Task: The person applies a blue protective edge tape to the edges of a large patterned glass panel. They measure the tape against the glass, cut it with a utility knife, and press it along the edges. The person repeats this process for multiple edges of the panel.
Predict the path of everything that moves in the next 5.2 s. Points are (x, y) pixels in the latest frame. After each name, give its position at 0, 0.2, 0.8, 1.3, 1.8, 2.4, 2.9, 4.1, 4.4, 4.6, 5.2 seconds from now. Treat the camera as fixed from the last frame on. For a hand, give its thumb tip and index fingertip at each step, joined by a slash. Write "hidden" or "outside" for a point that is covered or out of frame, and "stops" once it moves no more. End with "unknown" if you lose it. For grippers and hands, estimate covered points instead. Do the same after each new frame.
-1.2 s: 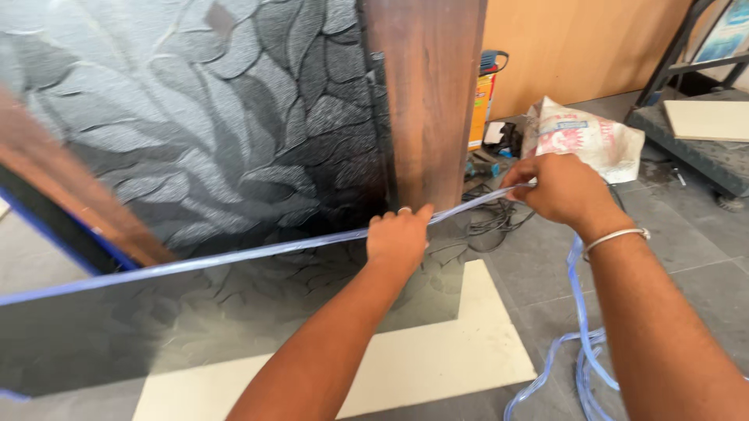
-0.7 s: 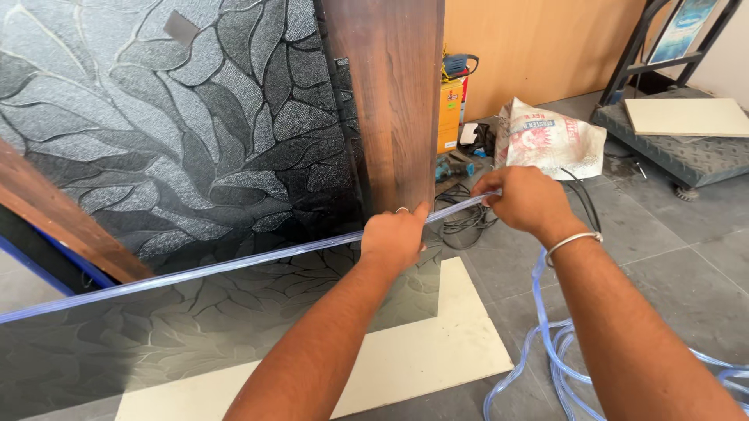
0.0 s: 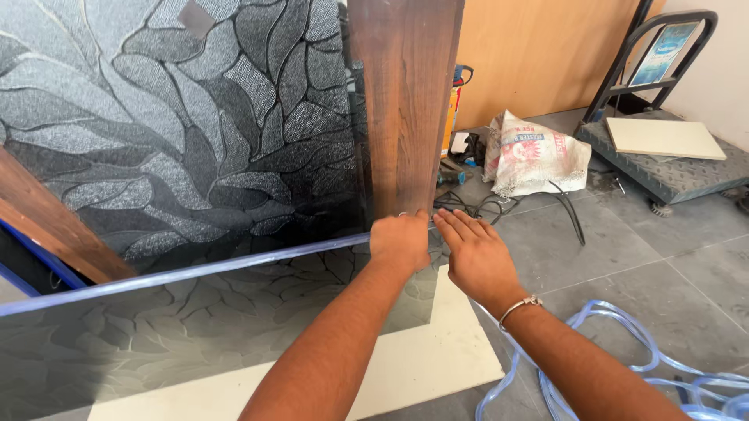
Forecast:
blue translucent edge tape: (357, 240) (352, 237) (334, 242) (367, 231) (379, 229) (418, 215) (459, 219) (426, 229) (431, 234) (436, 238) (449, 237)
dark utility knife: hidden hidden hidden hidden outside (485, 235) (455, 244) (453, 231) (454, 227) (462, 239) (489, 244)
left hand: (423, 260)/(417, 223) (423, 254)/(413, 215) (253, 286)/(228, 242) (256, 279)/(237, 247) (257, 269)/(238, 240) (390, 227)/(384, 216) (430, 224)/(426, 217) (438, 233)/(433, 224) (442, 238)/(437, 229) stops
right hand: (460, 251)/(440, 216) (457, 247)/(439, 215) (419, 246)/(412, 220) (384, 94)/(380, 75) outside (487, 239)/(490, 227) (452, 251)/(456, 237) (452, 237)/(457, 233) (453, 235)/(459, 236) (459, 248)/(463, 249) (483, 251)/(480, 253)

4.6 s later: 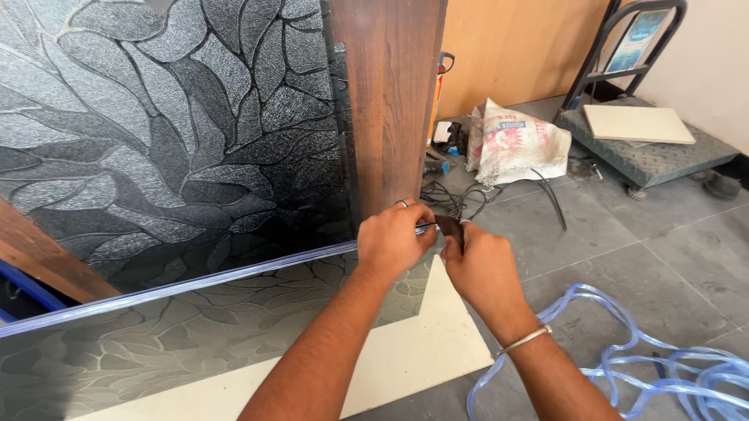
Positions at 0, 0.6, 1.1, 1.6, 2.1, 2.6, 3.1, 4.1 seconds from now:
dark utility knife: (452, 229) (479, 233) (468, 224) (470, 223) (456, 234) (451, 224) (457, 233) (452, 230)
right hand: (449, 238)/(453, 239) (473, 240)/(470, 243) (457, 230)/(449, 212) (466, 229)/(472, 218) (453, 242)/(464, 233) stops

